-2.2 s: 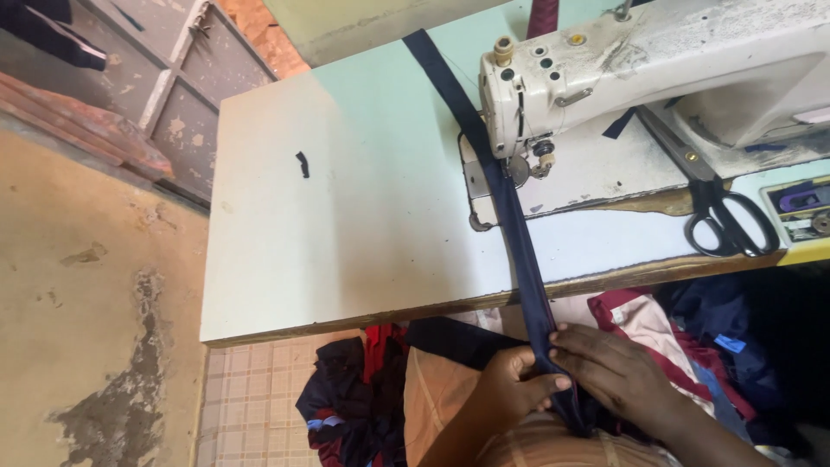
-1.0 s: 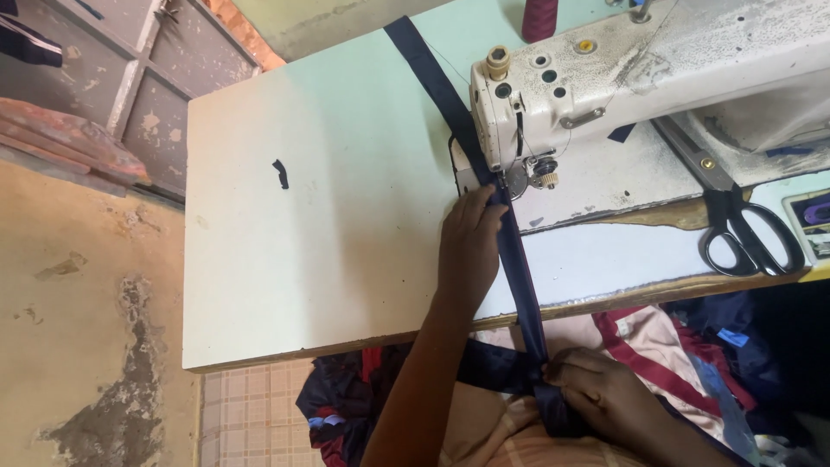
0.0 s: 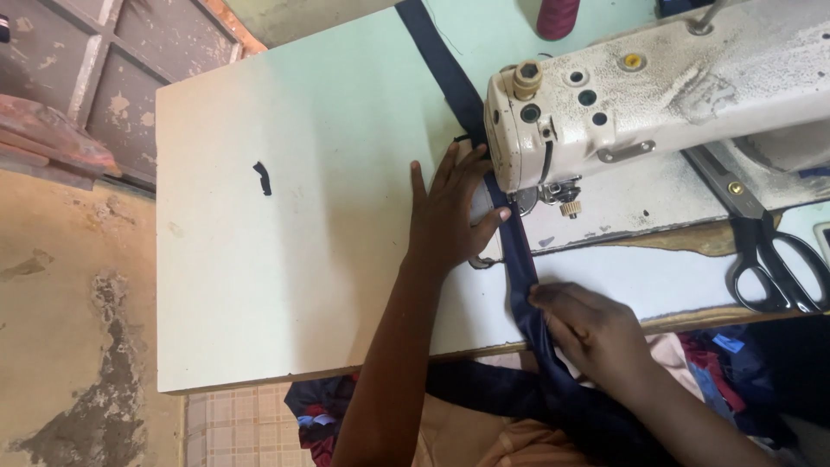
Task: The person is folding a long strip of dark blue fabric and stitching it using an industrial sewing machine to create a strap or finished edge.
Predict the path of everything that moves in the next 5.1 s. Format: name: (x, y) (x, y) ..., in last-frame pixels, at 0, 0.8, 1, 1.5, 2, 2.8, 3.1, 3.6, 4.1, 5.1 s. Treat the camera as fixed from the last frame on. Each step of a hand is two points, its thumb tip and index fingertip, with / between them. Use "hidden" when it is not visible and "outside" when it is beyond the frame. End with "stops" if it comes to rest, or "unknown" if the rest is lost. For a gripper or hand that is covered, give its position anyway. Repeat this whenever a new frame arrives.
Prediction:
long dark blue fabric strip: (516, 246) (525, 298) (528, 317) (533, 349) (539, 345) (518, 328) (536, 317) (527, 292) (515, 258) (535, 321)
left hand: (505, 212)/(491, 163) (566, 404)/(539, 374) (532, 407)/(527, 396) (559, 447)/(560, 449) (577, 458)/(575, 461) (499, 297)/(503, 284) (529, 306)/(533, 284) (535, 305)/(520, 254) (507, 205)/(491, 158) (592, 448)/(590, 440)
right hand: (546, 313)/(532, 304) (552, 444)/(551, 436) outside (586, 460)/(584, 463) outside/(579, 448) (589, 461)/(560, 440) (572, 429)/(550, 412) (565, 392)/(545, 374) (530, 276)/(515, 269) (614, 441)/(595, 413)

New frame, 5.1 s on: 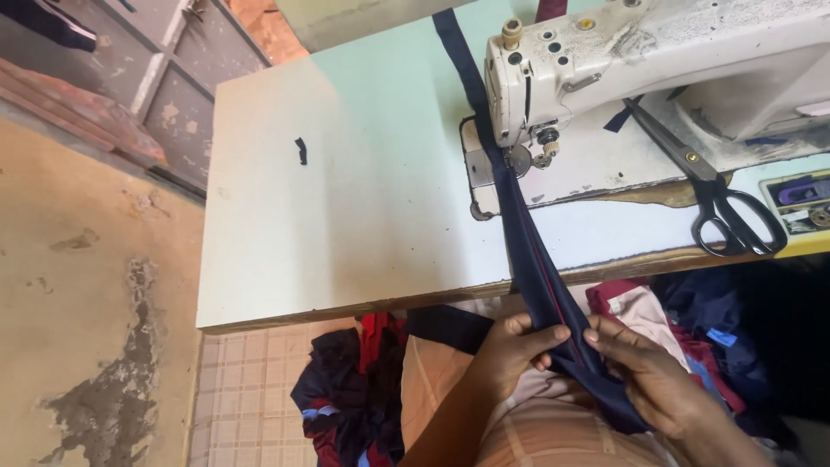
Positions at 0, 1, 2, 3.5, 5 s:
long dark blue fabric strip: (524, 240) (525, 234) (518, 217) (527, 265) (523, 235)
left hand: (567, 330)/(567, 332) (526, 216)/(507, 190) (531, 212)/(518, 185) (555, 350)/(554, 348) (513, 224)/(520, 214)
right hand: (588, 339)/(575, 323) (565, 312)/(547, 302) (549, 284)/(532, 276) (581, 367)/(587, 359) (555, 336)/(544, 324)

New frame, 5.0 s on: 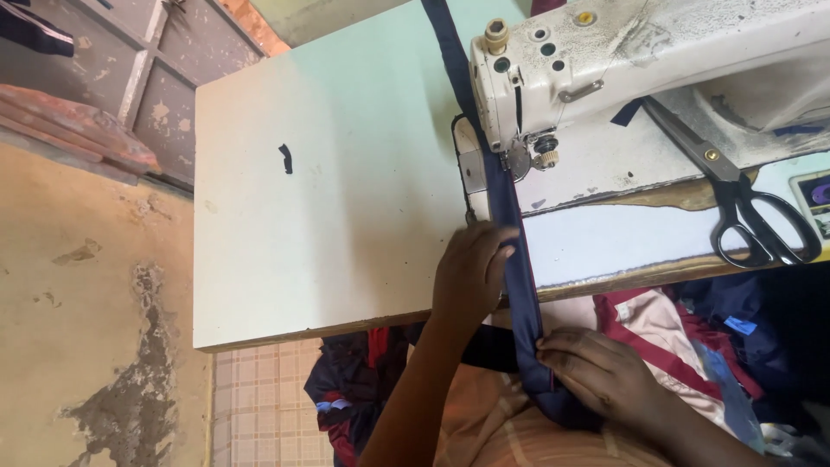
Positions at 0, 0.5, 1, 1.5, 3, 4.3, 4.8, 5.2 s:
long dark blue fabric strip: (517, 259) (517, 242) (511, 239) (507, 232) (515, 260) (537, 303) (506, 267) (499, 259)
left hand: (505, 248)/(514, 235) (530, 250)/(520, 215) (520, 218)/(504, 189) (518, 211)/(499, 175) (495, 189)/(482, 165) (516, 272)/(549, 235) (535, 371)/(541, 365) (548, 372)/(549, 365)
right hand: (555, 372)/(543, 357) (542, 356)/(528, 346) (538, 322)/(528, 310) (527, 279)/(518, 274) (520, 405)/(526, 388) (815, 398)/(796, 379) unknown

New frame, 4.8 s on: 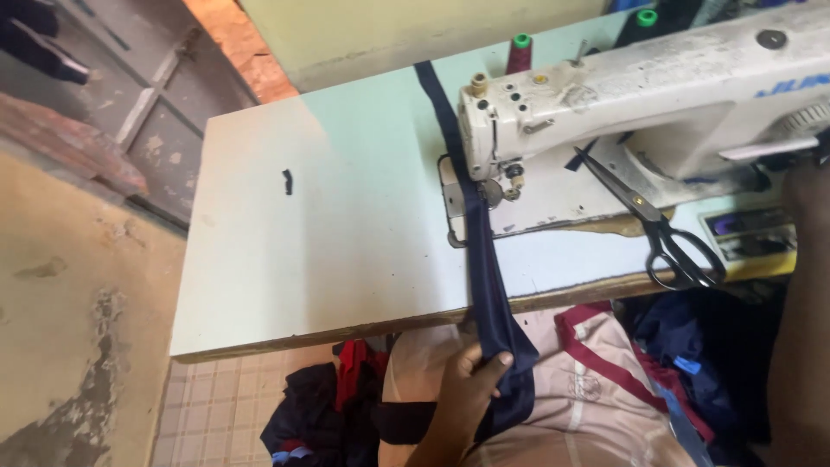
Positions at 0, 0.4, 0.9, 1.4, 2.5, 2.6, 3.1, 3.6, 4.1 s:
long dark blue fabric strip: (484, 266) (478, 259) (489, 270) (498, 266) (494, 257) (494, 254) (493, 263) (496, 254) (488, 232)
left hand: (507, 355)/(513, 353) (518, 355)/(519, 353) (523, 367)/(527, 359) (536, 370)/(534, 372) (487, 218)/(472, 205) (484, 213)/(471, 196) (476, 228)/(487, 215) (501, 266)/(495, 233) (479, 198)/(475, 175)

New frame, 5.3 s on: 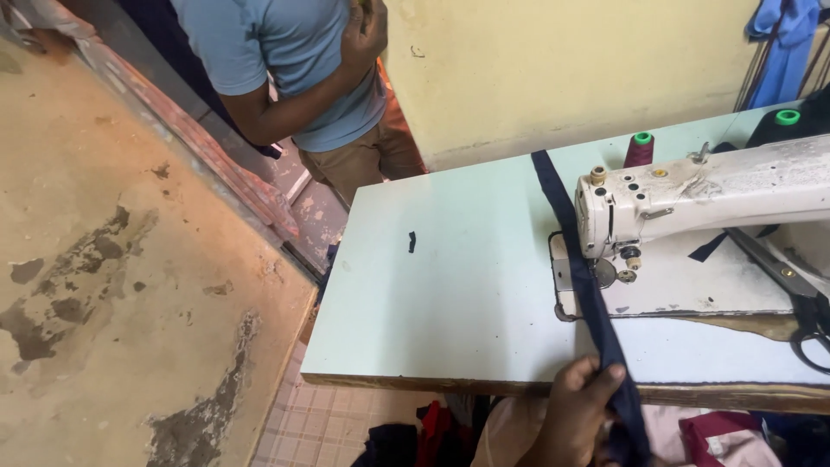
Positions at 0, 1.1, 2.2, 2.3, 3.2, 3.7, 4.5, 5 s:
long dark blue fabric strip: (590, 296) (590, 325) (603, 327) (604, 321) (600, 309) (596, 310) (602, 342) (604, 351)
left hand: (615, 363)/(614, 367) (610, 404)/(601, 399) (627, 428)/(625, 434) (621, 410)/(619, 427) (613, 320)/(603, 287) (597, 282)/(590, 269) (634, 444)/(640, 444) (638, 457)/(638, 461)
right hand: (609, 432)/(589, 421) (624, 419)/(616, 417) (640, 427)/(624, 403) (641, 424)/(625, 402) (625, 406)/(609, 390) (630, 361)/(615, 348) (660, 449)/(646, 441) (649, 456)/(638, 433)

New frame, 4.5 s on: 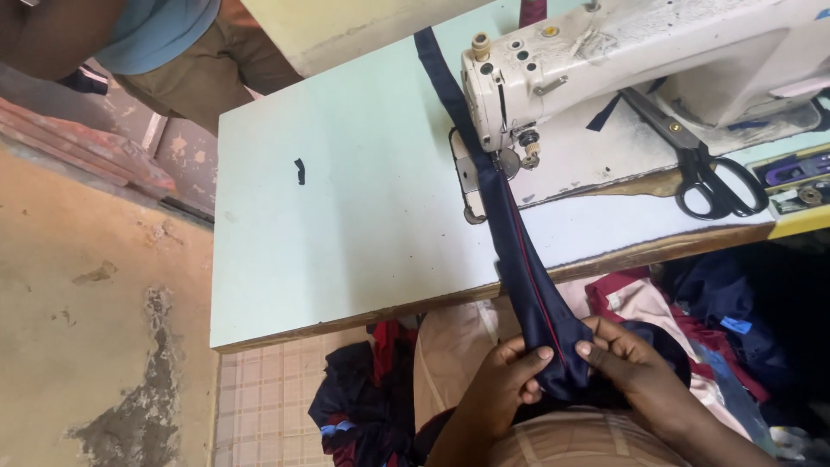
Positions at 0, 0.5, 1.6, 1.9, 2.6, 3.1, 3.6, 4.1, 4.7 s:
long dark blue fabric strip: (514, 253) (517, 259) (514, 228) (513, 227) (505, 215) (504, 216) (507, 216) (508, 218) (496, 204)
left hand: (551, 350)/(556, 346) (556, 354)/(556, 356) (518, 233)/(521, 213) (516, 228)/(517, 202) (502, 182)/(497, 178) (499, 196)/(502, 199) (501, 196)/(513, 192) (507, 202)/(517, 190) (499, 165)/(498, 167)
right hand: (575, 345)/(562, 339) (565, 351)/(554, 333) (545, 324)/(532, 315) (542, 322)/(529, 315) (528, 265)/(518, 256) (528, 258)/(517, 252) (527, 256)/(516, 250) (523, 255)/(512, 248) (511, 221)/(504, 219)

